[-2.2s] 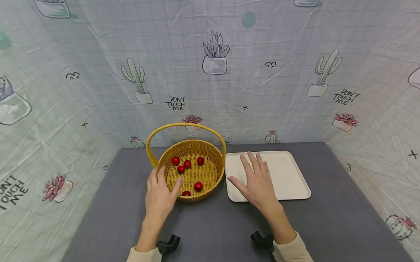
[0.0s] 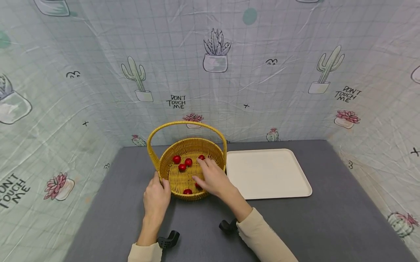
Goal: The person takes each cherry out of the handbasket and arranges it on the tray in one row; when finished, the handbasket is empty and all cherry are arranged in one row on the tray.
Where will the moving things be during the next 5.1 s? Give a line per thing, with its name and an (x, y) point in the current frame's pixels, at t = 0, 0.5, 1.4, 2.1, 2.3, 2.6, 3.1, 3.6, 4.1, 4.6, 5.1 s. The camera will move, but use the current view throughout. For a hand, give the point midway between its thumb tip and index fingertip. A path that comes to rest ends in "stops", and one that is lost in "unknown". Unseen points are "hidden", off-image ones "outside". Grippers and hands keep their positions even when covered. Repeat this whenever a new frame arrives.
red cherry: (198, 186) (198, 186) (199, 182) (198, 181) (198, 180) (198, 177) (197, 173) (201, 172) (216, 172) (233, 170) (238, 165)
right hand: (193, 169) (194, 171) (197, 184) (198, 186) (198, 183) (197, 180) (195, 173) (198, 172) (214, 173) (232, 172) (236, 166)

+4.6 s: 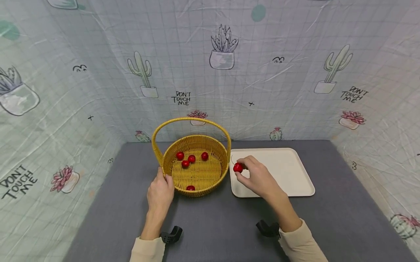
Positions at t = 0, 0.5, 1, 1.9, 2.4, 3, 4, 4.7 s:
red cherry: (238, 167) (242, 163) (240, 160) (236, 157) stops
right hand: (236, 170) (240, 164) (237, 161) (234, 158) (233, 157) (234, 157) (236, 159) (237, 154)

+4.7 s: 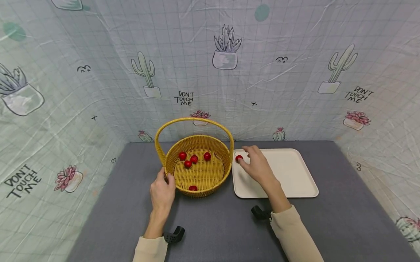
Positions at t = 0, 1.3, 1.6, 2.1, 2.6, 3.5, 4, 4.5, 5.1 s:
red cherry: (207, 156) (207, 156) (207, 156) (207, 156) (207, 156) (206, 158) (205, 160) (205, 163) (210, 166)
right hand: (239, 154) (209, 154) (205, 154) (203, 154) (204, 155) (201, 160) (201, 159) (201, 165) (206, 167)

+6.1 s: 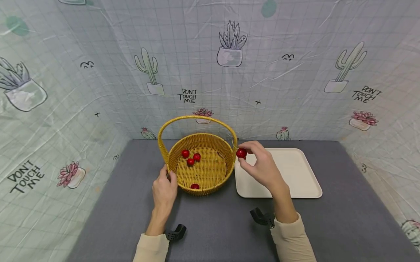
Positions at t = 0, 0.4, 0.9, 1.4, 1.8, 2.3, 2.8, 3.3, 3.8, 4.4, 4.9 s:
red cherry: (241, 153) (252, 148) (255, 148) (253, 153) (252, 156) stops
right hand: (239, 154) (250, 149) (253, 149) (252, 153) (251, 156) (251, 157) (252, 156) (253, 149) (247, 147) (224, 154) (210, 159)

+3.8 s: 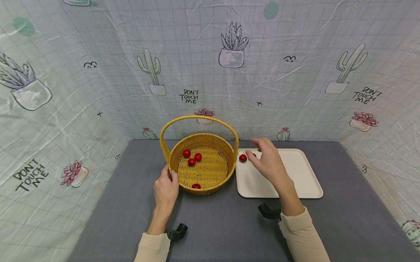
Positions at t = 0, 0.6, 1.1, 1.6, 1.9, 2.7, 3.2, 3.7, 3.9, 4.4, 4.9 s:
red cherry: (196, 186) (196, 186) (196, 186) (196, 186) (196, 186) (196, 186) (195, 186) (194, 185) (195, 181) (196, 177) (197, 173)
right hand: (248, 147) (226, 155) (211, 159) (201, 167) (196, 172) (193, 182) (192, 188) (192, 186) (193, 183) (194, 183) (192, 177)

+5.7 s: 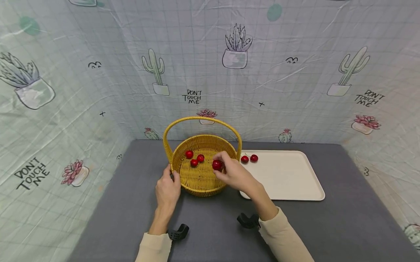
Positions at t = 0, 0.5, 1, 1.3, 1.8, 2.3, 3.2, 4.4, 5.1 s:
red cherry: (217, 165) (232, 165) (250, 160) (261, 156) (264, 157) (266, 156) (265, 158) stops
right hand: (212, 167) (227, 167) (245, 161) (257, 157) (261, 157) (264, 156) (264, 157) (268, 152) (267, 145)

